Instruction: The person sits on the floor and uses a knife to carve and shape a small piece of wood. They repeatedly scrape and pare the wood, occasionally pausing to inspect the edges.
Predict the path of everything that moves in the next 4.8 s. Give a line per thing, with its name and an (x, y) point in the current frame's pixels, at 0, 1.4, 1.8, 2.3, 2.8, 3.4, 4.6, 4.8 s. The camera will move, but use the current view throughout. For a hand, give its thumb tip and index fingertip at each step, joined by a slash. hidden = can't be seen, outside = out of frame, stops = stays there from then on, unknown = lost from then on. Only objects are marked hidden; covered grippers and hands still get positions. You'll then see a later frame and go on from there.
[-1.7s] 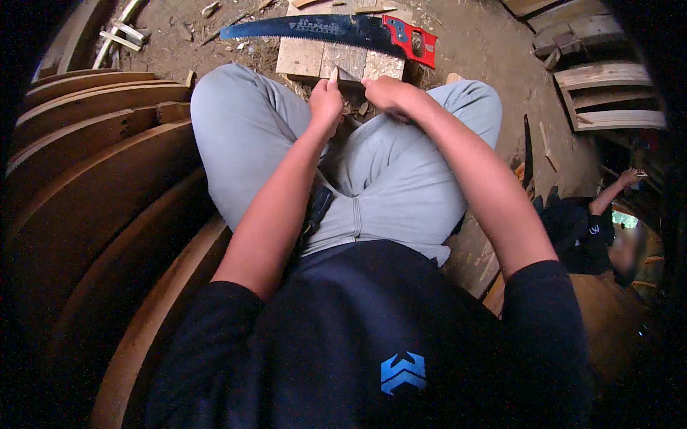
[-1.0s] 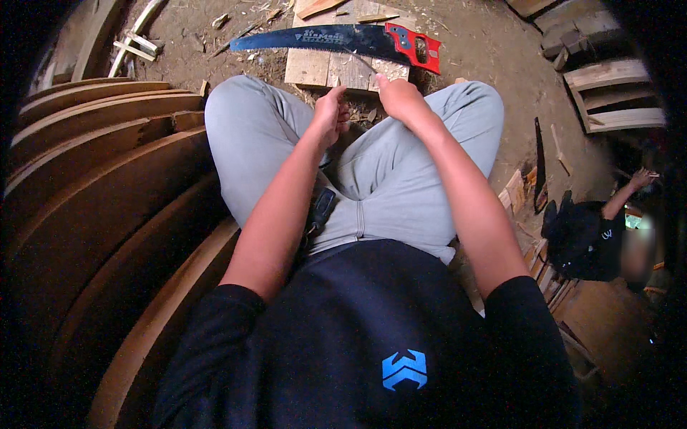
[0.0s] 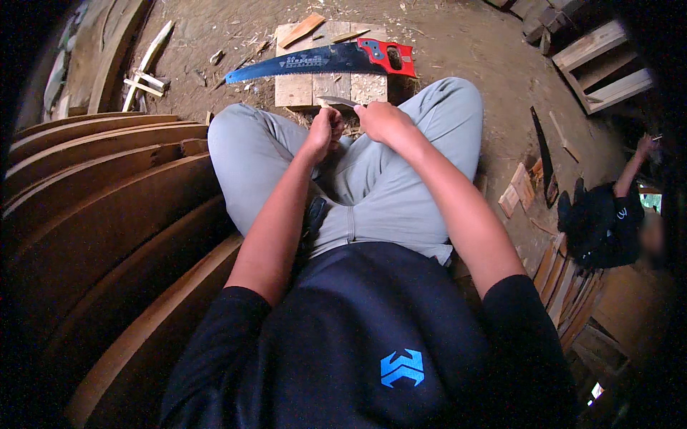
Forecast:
curved carving knife: (343, 102) (338, 94) (340, 107) (334, 107) (337, 102) (391, 25) (452, 17) outside
small whittled wood piece: (324, 104) hidden (320, 104) (317, 105) (313, 97) (169, 35) (192, 111) (193, 93)
left hand: (334, 110)/(340, 119) (324, 107)/(325, 118) (322, 104)/(323, 116) (318, 104)/(318, 116) (318, 101)/(325, 112) (171, 46)/(190, 60) (191, 136)/(185, 143) (200, 98)/(196, 131)
right hand: (359, 109)/(370, 117) (352, 104)/(363, 113) (354, 111)/(365, 123) (342, 116)/(355, 127) (349, 113)/(359, 120) (389, 43)/(389, 65) (469, 29)/(473, 48) outside/(471, 5)

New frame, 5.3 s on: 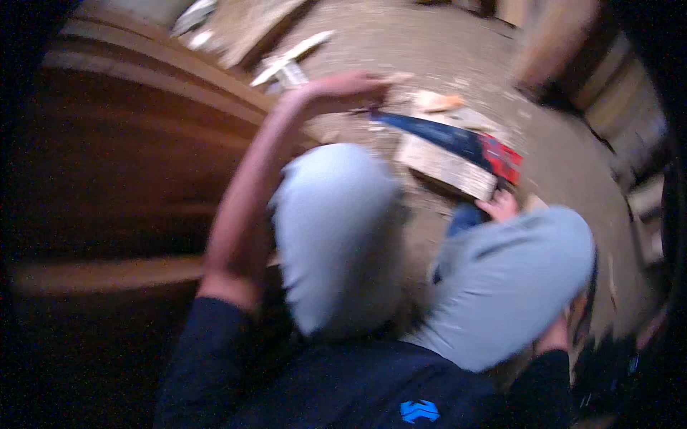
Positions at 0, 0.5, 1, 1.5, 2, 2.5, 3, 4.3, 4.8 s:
curved carving knife: hidden hidden hidden hidden (488, 152) (472, 164) (470, 168) (475, 164) (484, 166)
small whittled wood piece: (396, 78) (407, 96) (407, 111) (432, 147) (449, 175) (453, 183) (451, 194) (461, 185) (457, 184)
low wooden plank platform: (454, 153) (454, 153) (454, 153) (454, 153) (454, 153) (454, 153) (454, 153) (425, 154) (435, 150)
left hand: (385, 93)/(373, 112) (409, 103)/(395, 125) (399, 122)/(389, 137) (401, 135)/(400, 135) (446, 174)/(435, 187) (450, 187)/(447, 200) (437, 193)/(426, 194) (399, 100)/(399, 103) (452, 186)/(456, 170)
right hand: (477, 200)/(489, 187) (476, 196)/(490, 180) (461, 175)/(471, 159) (466, 188)/(478, 175) (476, 183)/(484, 180) (453, 180)/(461, 183) (452, 188)/(460, 189) (463, 184)/(472, 182) (462, 190)/(474, 185)

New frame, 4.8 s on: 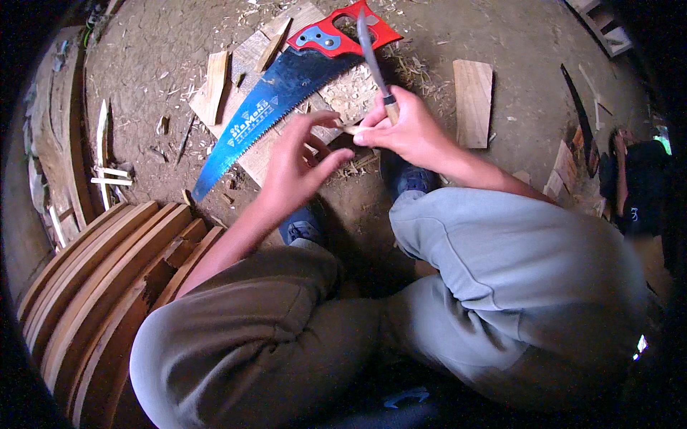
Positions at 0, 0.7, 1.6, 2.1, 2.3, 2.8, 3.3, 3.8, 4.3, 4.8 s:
curved carving knife: (375, 70) (364, 143) (455, 92) (397, 119) (396, 119) (375, 128) (372, 133) (368, 129) (374, 120) (376, 140)
small whittled wood piece: (353, 130) (299, 152) (293, 137) (333, 132) (338, 130) (336, 128) (342, 127) (339, 122) (345, 132) (346, 143)
left hand: (344, 147)/(332, 117) (292, 156)/(300, 153) (295, 139)/(289, 125) (336, 135)/(333, 127) (337, 134)/(332, 123) (333, 132)/(329, 123) (341, 133)/(333, 115) (331, 132)/(329, 124) (347, 140)/(341, 152) (354, 152)/(355, 173)
right hand: (366, 133)/(381, 110) (383, 159)/(397, 174) (466, 113)/(472, 118) (423, 140)/(432, 141) (423, 143)/(432, 143) (400, 141)/(411, 148) (392, 144)/(405, 145) (393, 143)/(406, 141) (405, 129)/(423, 149) (413, 146)/(427, 156)

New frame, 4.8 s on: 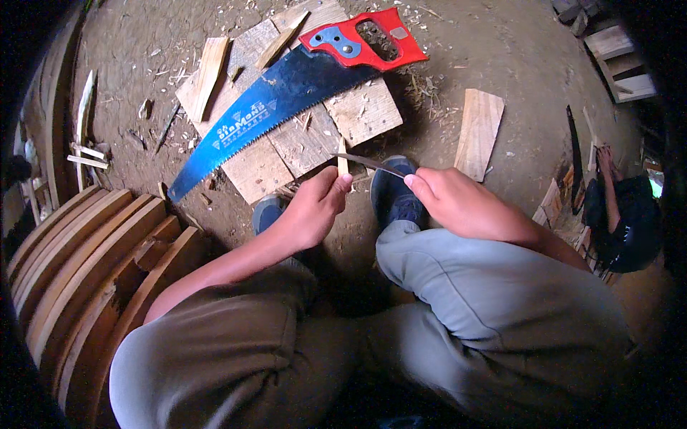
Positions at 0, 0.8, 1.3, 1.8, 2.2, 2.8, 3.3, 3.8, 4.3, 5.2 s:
curved carving knife: (376, 164) (385, 158) (386, 151) (383, 151) (378, 149) (389, 145) (390, 133) (386, 145) (380, 138) (386, 138)
small whittled wood piece: (342, 162) (350, 157) (354, 153) (352, 153) (351, 151) (360, 152) (352, 139) (357, 149) (350, 146) (356, 149)
left hand: (350, 173)/(347, 195) (349, 158)/(363, 182) (357, 153)/(372, 170) (355, 155)/(370, 172) (357, 154)/(372, 175) (366, 151)/(376, 172) (358, 151)/(370, 172) (360, 154)/(372, 172) (359, 151)/(373, 170) (361, 148)/(374, 170)
right hand: (415, 179)/(426, 189) (419, 176)/(434, 184) (423, 168)/(445, 176) (418, 169)/(441, 177) (416, 162)/(441, 170) (421, 164)/(445, 167) (418, 147)/(441, 166) (418, 155)/(444, 165) (416, 144)/(443, 159) (418, 143)/(448, 153)

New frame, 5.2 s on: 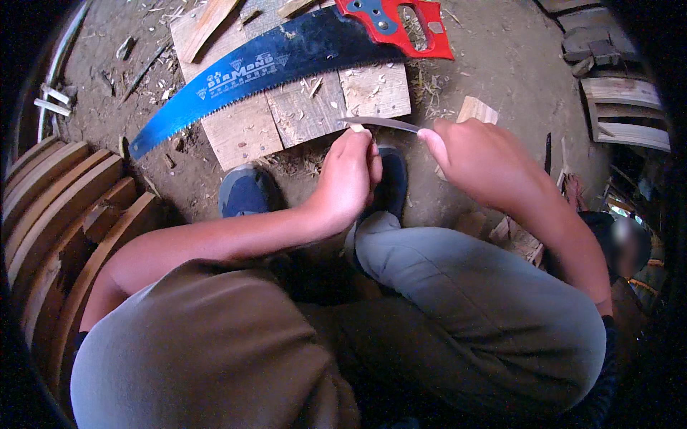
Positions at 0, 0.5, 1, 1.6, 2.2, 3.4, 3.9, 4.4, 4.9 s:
left hand: (364, 129)/(373, 154) (364, 128)/(369, 162) (366, 131)/(374, 156) (363, 133)/(371, 154) (360, 135)/(363, 156) (353, 134)/(358, 156) (358, 132)/(367, 153) (362, 131)/(368, 153) (364, 131)/(372, 156)
right hand: (428, 135)/(450, 151) (416, 133)/(436, 149) (421, 139)/(440, 157) (431, 141)/(453, 158) (424, 148)/(445, 167) (416, 152)/(437, 162) (431, 155)/(449, 168) (428, 148)/(447, 162) (434, 149)/(452, 157)

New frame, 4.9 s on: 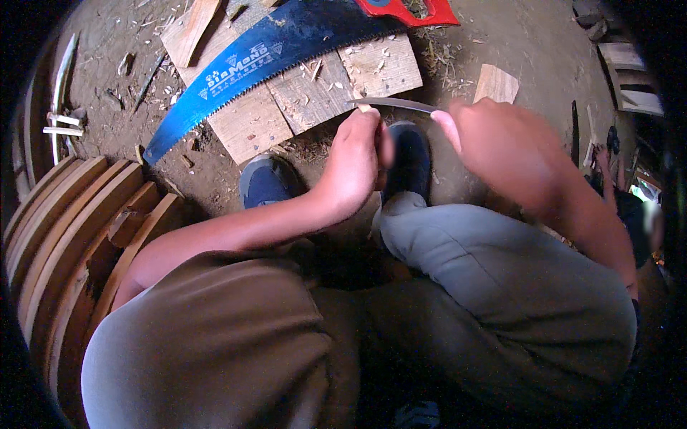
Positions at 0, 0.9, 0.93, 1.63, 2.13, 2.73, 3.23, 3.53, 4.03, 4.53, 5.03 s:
curved carving knife: (404, 104) (397, 102) (398, 102) (397, 104) (397, 105) (394, 101) (392, 105) (389, 108) (381, 91) (383, 100) (374, 96)
small whittled wood piece: (364, 107) (359, 110) (359, 109) (359, 111) (359, 111) (357, 109) (357, 111) (360, 111) (354, 104) (356, 108) (351, 102)
left hand: (368, 109)/(381, 133) (362, 111)/(373, 142) (361, 110)/(373, 141) (359, 111)/(380, 134) (363, 108)/(382, 124) (361, 111)/(383, 130) (360, 114)/(379, 132) (365, 108)/(382, 130) (362, 114)/(380, 130) (361, 113)/(381, 133) (352, 115)/(368, 130)
right hand: (443, 118)/(465, 125) (436, 118)/(461, 121) (435, 119)/(460, 123) (433, 120)/(457, 123) (429, 126)/(454, 132) (422, 121)/(451, 130) (431, 120)/(458, 132) (425, 127)/(451, 136) (411, 110)/(436, 119) (416, 119)/(441, 128) (403, 110)/(427, 142)

